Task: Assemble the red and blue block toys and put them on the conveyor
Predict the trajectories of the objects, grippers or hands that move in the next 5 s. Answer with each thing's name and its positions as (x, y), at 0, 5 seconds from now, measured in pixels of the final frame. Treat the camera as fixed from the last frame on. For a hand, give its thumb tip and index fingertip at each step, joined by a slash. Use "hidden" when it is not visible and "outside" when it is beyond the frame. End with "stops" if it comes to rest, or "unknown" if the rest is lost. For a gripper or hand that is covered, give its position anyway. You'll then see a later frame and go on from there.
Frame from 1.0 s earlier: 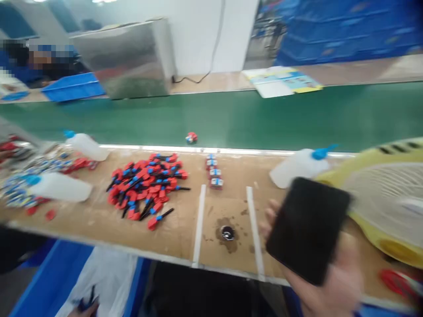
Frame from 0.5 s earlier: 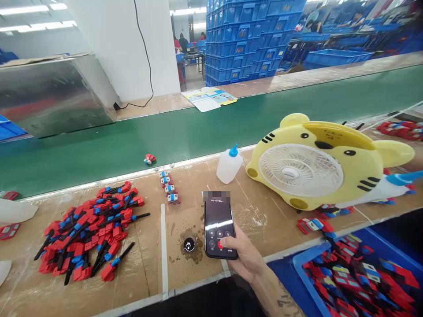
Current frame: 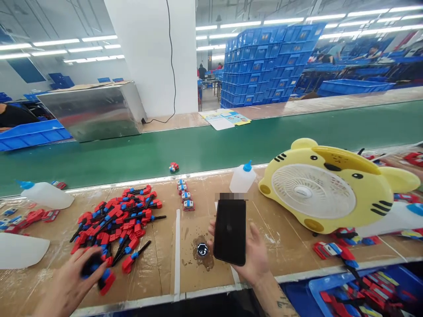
red and white block toy body: (174, 167) (192, 183)
right hand: (249, 221)/(222, 219) (193, 177)/(190, 178)

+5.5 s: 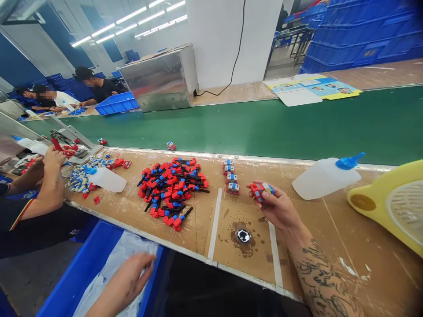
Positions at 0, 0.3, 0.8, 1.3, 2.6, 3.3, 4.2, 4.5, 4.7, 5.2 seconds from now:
red and white block toy body: (262, 191) (275, 220) (272, 202) (280, 202) (279, 210) (238, 169) (201, 142) (205, 137) (247, 133) (247, 133)
red and white block toy body: (171, 145) (171, 145) (171, 145) (171, 145) (171, 145) (171, 145) (241, 163) (269, 192) (275, 210) (269, 213)
red and blue toy part with black rod: (182, 219) (187, 225) (192, 215) (207, 224) (248, 203) (223, 167) (203, 137) (206, 133) (245, 130) (245, 130)
left hand: (157, 251)/(158, 245) (186, 226)/(188, 222) (190, 218)/(191, 210) (198, 227)/(205, 223) (231, 215)/(233, 200) (240, 182)/(222, 167) (209, 141)/(206, 140) (204, 145)/(201, 135) (180, 189)/(179, 188) (184, 230)/(185, 223)
right hand: (260, 193)/(255, 184) (278, 230)/(270, 210) (266, 209)/(269, 188) (279, 203)/(280, 193) (271, 223)/(271, 202) (233, 187)/(231, 172) (232, 159)/(233, 149) (265, 191)/(263, 179) (279, 208)/(270, 197) (275, 220)/(270, 201)

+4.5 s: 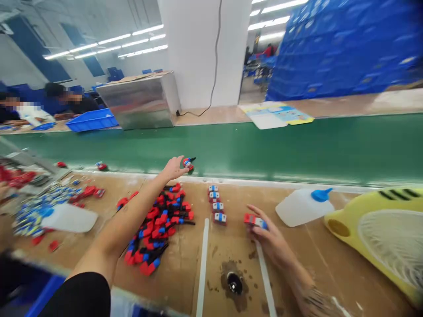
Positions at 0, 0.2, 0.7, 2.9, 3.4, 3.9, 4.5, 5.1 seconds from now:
red and white block toy body: (188, 166) (263, 175) stops
red and white block toy body: (256, 222) (262, 243) (259, 254) (210, 181) (197, 168) (228, 175) stops
red and white block toy body: (219, 218) (219, 218) (219, 218) (219, 218) (221, 220) (240, 212) (251, 238) (259, 259)
red and blue toy part with black rod: (188, 162) (258, 170) stops
red and blue toy part with black rod: hidden hidden (167, 278) (203, 172) (199, 161) (226, 169) stops
red and blue toy part with black rod: hidden hidden hidden hidden hidden hidden (157, 271) (201, 263)
left hand: (188, 172)/(184, 160) (161, 229)/(159, 227) (165, 287)/(167, 274) (217, 185)/(205, 168) (205, 166)/(202, 164) (161, 210)/(166, 205) (154, 279)/(161, 263) (204, 282)/(207, 257)
right hand: (252, 226)/(248, 209) (267, 244)/(257, 228) (266, 265)/(258, 236) (221, 219)/(226, 204) (224, 222)/(222, 218) (242, 215)/(242, 208) (262, 243)/(247, 223) (256, 273)/(256, 238)

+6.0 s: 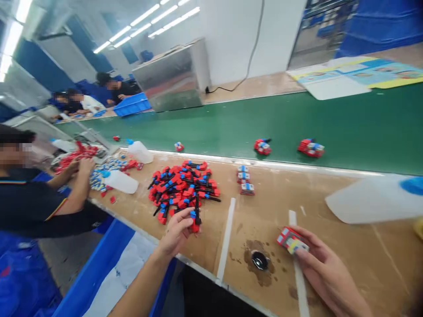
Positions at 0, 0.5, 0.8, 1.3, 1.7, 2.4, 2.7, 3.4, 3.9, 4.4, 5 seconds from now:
red and white block toy body: (293, 241) (297, 240) (298, 239) (294, 240) (286, 240) (285, 238) (284, 241) (253, 229) (242, 151) (253, 154) (268, 147)
red and white block toy body: (179, 146) (179, 146) (179, 146) (179, 146) (179, 146) (179, 146) (179, 146) (179, 146) (179, 146) (179, 146) (223, 144)
red and blue toy part with black rod: (196, 217) (133, 202) stops
red and blue toy part with black rod: hidden hidden (161, 215) (140, 223) (177, 217) (239, 270) (239, 265) (237, 212) (241, 141) (258, 146) (269, 143)
left hand: (191, 219)/(195, 209) (135, 205)/(134, 201) (163, 219)/(161, 212) (150, 224)/(149, 227) (178, 224)/(187, 215) (247, 271)/(265, 282) (242, 262)/(266, 273) (267, 233)/(256, 208) (251, 154)/(243, 136) (254, 145)/(252, 140) (165, 205)/(167, 201)
right hand: (293, 244)/(289, 227) (293, 244)/(292, 229) (293, 241)/(291, 228) (320, 253)/(298, 226) (319, 252)/(296, 232) (322, 253)/(310, 236) (326, 260)/(311, 237) (267, 238)/(274, 219) (258, 185)/(263, 176) (250, 139)/(247, 141) (226, 150)/(225, 148)

